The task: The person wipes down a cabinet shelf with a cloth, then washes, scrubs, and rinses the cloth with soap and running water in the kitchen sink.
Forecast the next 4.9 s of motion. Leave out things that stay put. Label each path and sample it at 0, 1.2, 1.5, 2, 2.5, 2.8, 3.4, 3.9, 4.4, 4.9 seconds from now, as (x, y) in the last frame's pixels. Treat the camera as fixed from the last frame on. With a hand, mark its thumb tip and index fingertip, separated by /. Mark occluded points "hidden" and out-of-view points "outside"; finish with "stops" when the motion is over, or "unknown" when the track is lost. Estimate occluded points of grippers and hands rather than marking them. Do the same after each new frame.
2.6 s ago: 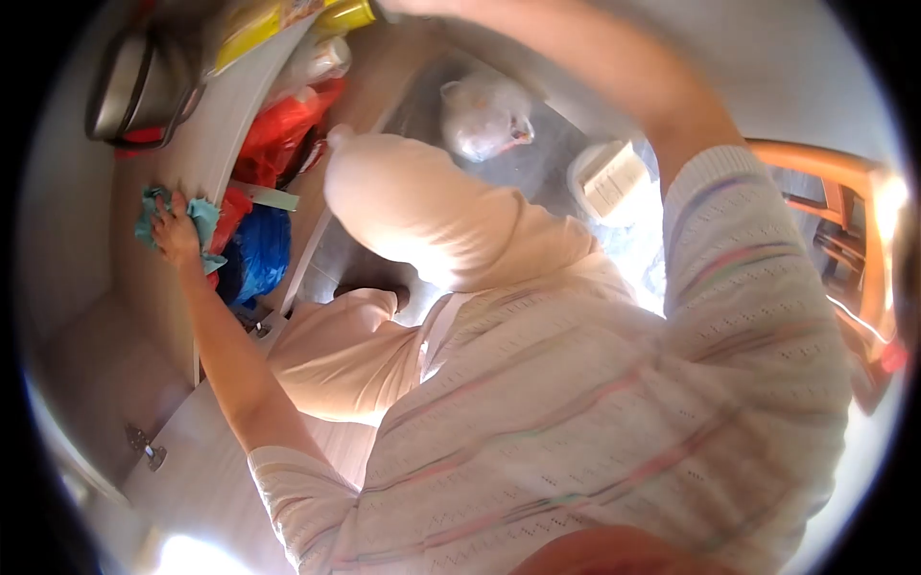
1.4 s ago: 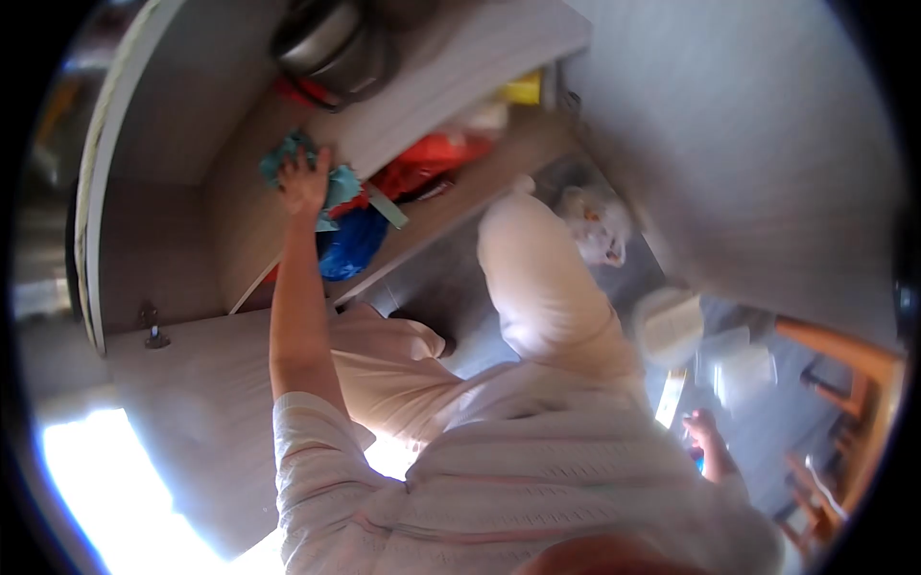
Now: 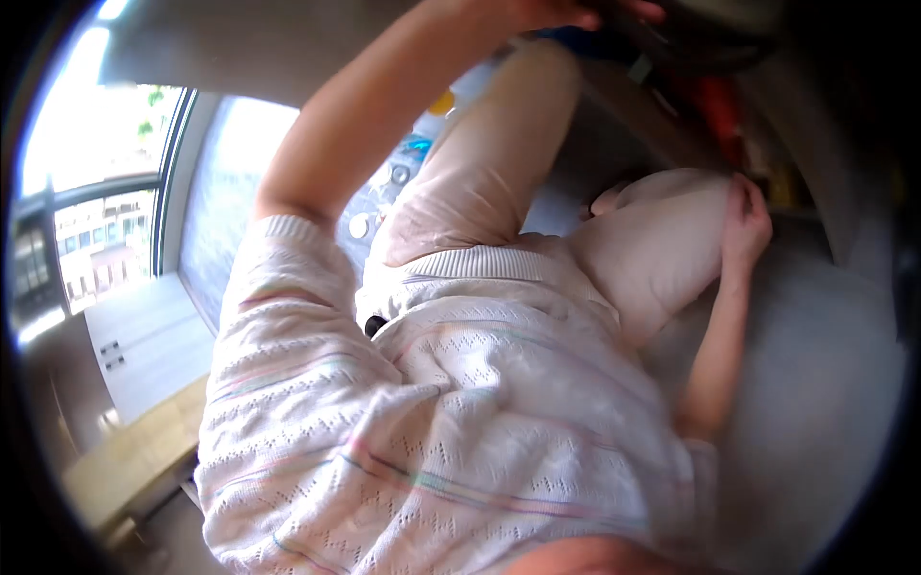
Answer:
steel pot with black handle: (691, 32) (306, 254) (311, 250) (310, 251) (287, 222) hidden hidden hidden hidden hidden
clear jar with red lid: hidden hidden hidden hidden hidden hidden (769, 32) (640, 95) (575, 73) (567, 107)
clear jar with yellow lid: hidden hidden hidden hidden hidden hidden hidden hidden (634, 135) (603, 123)
left hand: outside (315, 280)/(316, 270) (326, 279)/(330, 268) (323, 286)/(331, 279) (331, 120)/(339, 114) outside (750, 92)/(780, 24) (637, 113)/(675, 68) (577, 93)/(578, 44) (564, 120)/(570, 72)
right hand: (737, 186)/(739, 178) (707, 127)/(718, 120) (707, 102)/(722, 100) (729, 125)/(732, 125) unknown

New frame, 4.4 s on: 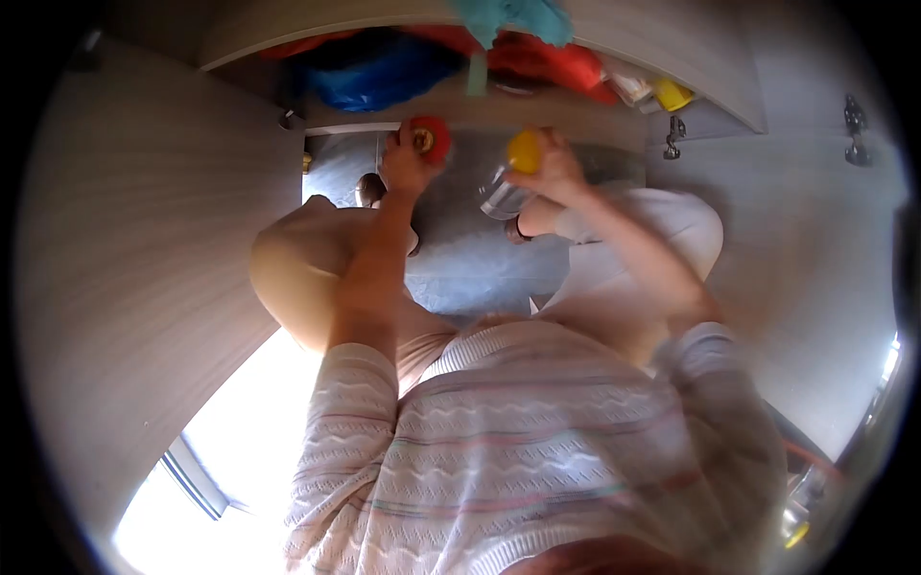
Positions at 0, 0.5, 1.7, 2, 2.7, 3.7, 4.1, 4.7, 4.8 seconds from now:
clear jar with red lid: (423, 144) (429, 165) (427, 173) stops
clear jar with yellow lid: (514, 170) (475, 167) (484, 179) stops
glass bottle with black top: outside outside outside (714, 18) (651, 154) (611, 114) stops
red square tin: outside outside outside outside outside outside outside (605, 54) (636, 107)
left hand: (441, 163)/(409, 122) (443, 186)/(416, 144) (468, 136)/(475, 108) (489, 152)/(498, 115) (503, 143)/(512, 106) (499, 143)/(503, 119) (490, 139)/(493, 115) (442, 113)/(446, 80) (443, 116)/(449, 80)
right hand: (511, 179)/(529, 125) (472, 191)/(471, 143) outside outside (658, 148)/(681, 136) (626, 140)/(624, 135) outside (653, 58)/(620, 7) (682, 111)/(656, 73)

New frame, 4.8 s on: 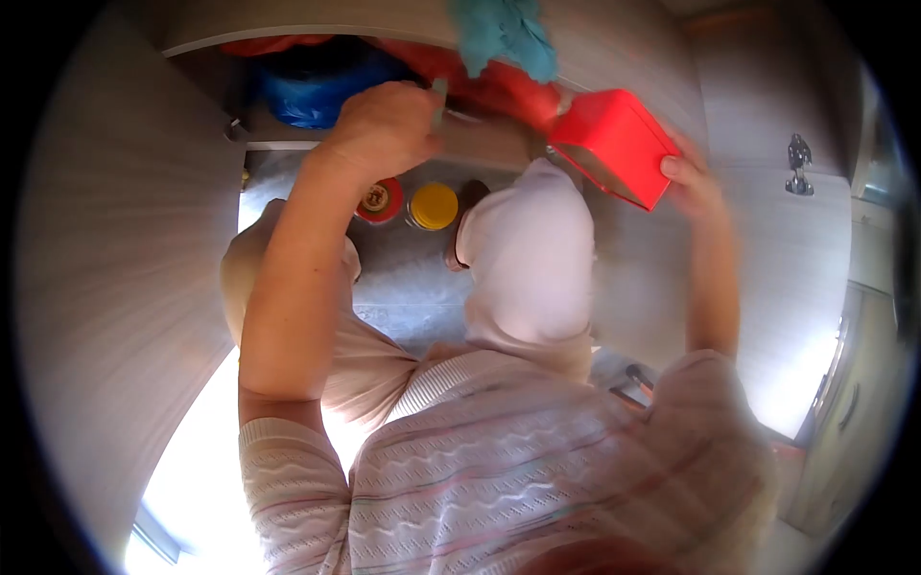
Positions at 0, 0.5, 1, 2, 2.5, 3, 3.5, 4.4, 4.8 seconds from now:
teal cleaning cloth: (502, 36) (502, 36) (502, 36) (483, 16) (671, 114) (367, 18) (514, 52) (568, 21) (563, 24)
red square tin: (614, 147) (591, 247) (559, 252) (613, 243) hidden hidden hidden hidden hidden
left hand: (428, 141)/(437, 103) (454, 149)/(461, 115) (462, 157)/(469, 124) (462, 162)/(466, 133) (471, 164)/(478, 135) (495, 174)/(501, 146) (468, 194)/(477, 169) (476, 176)/(480, 152) (473, 175)/(476, 153)
right hand: (663, 156)/(634, 116) (595, 248)/(606, 235) (540, 263)/(575, 244) outside (666, 64)/(675, 64) (347, 25)/outside (526, 38)/(516, 15) outside outside

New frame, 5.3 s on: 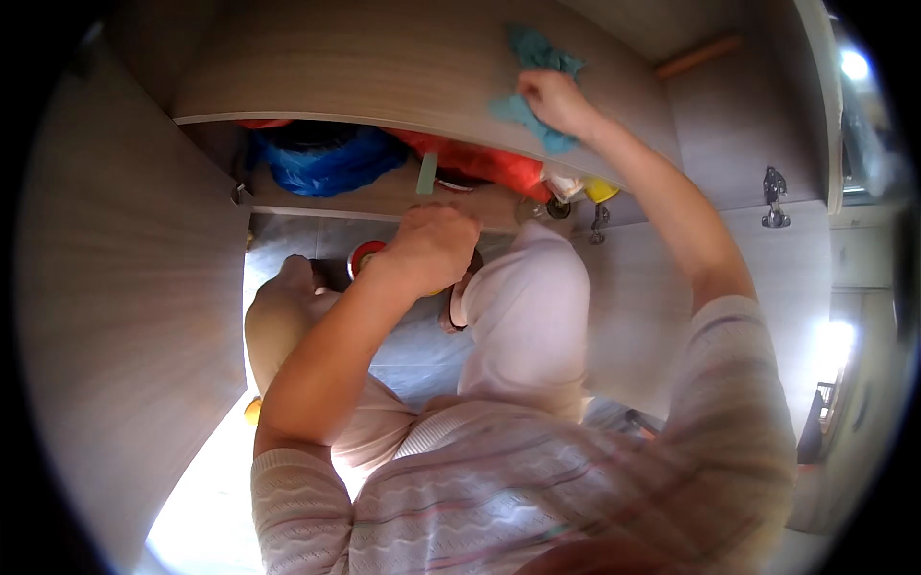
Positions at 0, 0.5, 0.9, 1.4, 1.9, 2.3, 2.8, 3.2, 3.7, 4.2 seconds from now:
teal cleaning cloth: (538, 89) (609, 102) (436, 80) (519, 78) (522, 48) (525, 46) (668, 142) (454, 51) (426, 32) (647, 141)
left hand: (459, 256)/(465, 229) (456, 256)/(460, 230) (469, 257)/(472, 233) (457, 260)/(461, 235) (457, 259)/(462, 233) (470, 261)/(475, 233) (464, 248)/(470, 222) (440, 151)/(440, 106) (341, 129)/(326, 89) (309, 144)/(293, 102)
right hand: (523, 85)/(521, 85) (608, 93)/(607, 89) (457, 77)/(455, 71) (503, 93)/(503, 88) (520, 83)/(519, 83) (512, 79)/(515, 81) (627, 134)/(627, 126) (500, 107)/(496, 90) (379, 75)/(380, 49) (605, 142)/(623, 135)

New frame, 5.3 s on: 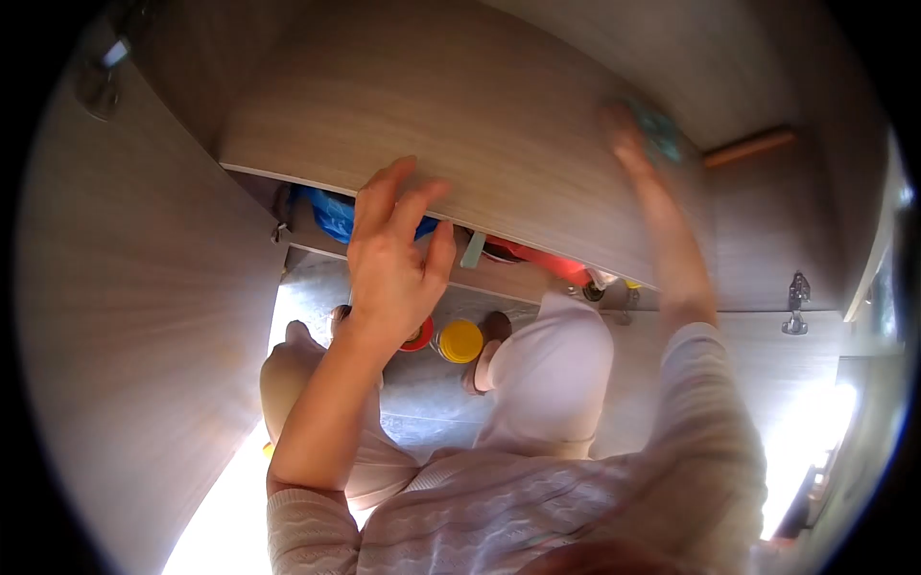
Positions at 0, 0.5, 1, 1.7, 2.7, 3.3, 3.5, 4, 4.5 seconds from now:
teal cleaning cloth: (653, 129) (623, 109) (620, 116) (687, 151) (689, 241) (557, 206) (642, 241) (708, 288) (667, 273)
left hand: (438, 225)/(440, 186) (457, 219)/(461, 180) (472, 227)/(479, 193) (457, 255)/(465, 221) (438, 234)/(445, 217) (490, 219)/(492, 198) (507, 227)/(511, 207) (508, 248)/(516, 231) (535, 252)/(542, 237)
right hand: (610, 119)/(621, 111) (614, 140)/(610, 121) (608, 137)/(603, 120) (653, 129)/(658, 133) (674, 271)/(680, 251) (496, 276)/(506, 229) (633, 301)/(651, 269) (678, 311)/(703, 280) (618, 299)/(636, 256)

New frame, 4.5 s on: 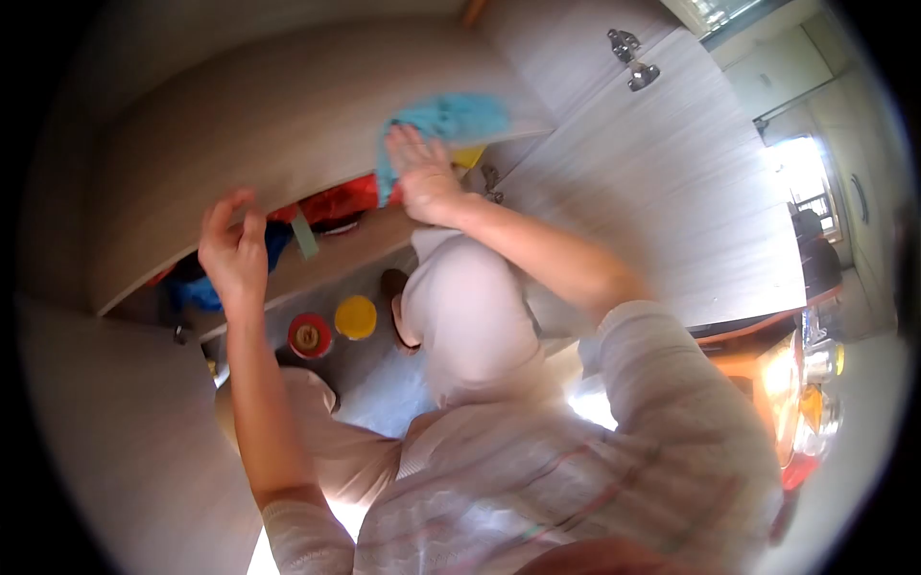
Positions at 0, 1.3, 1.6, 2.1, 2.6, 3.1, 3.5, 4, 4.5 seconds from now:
teal cleaning cloth: (439, 126) (454, 264) (456, 271) (335, 176) (303, 117) (153, 229) (463, 159) (562, 221) (409, 278)
left hand: (252, 211)/(248, 197) (381, 234)/(398, 227) (349, 238)/(372, 229) (213, 235)/(208, 203) (217, 259)/(212, 234) (166, 261)/(163, 244) (191, 261)/(189, 243) (317, 336)/(304, 300) (313, 337)/(282, 312)
right hand: (412, 184)/(393, 137) (526, 204)/(497, 206) (552, 216)/(525, 220) (416, 69)/(394, 78) (253, 114)/(279, 76) (188, 247)/(169, 210) (478, 168)/(471, 138) (594, 192)/(579, 189) (443, 237)/(423, 230)

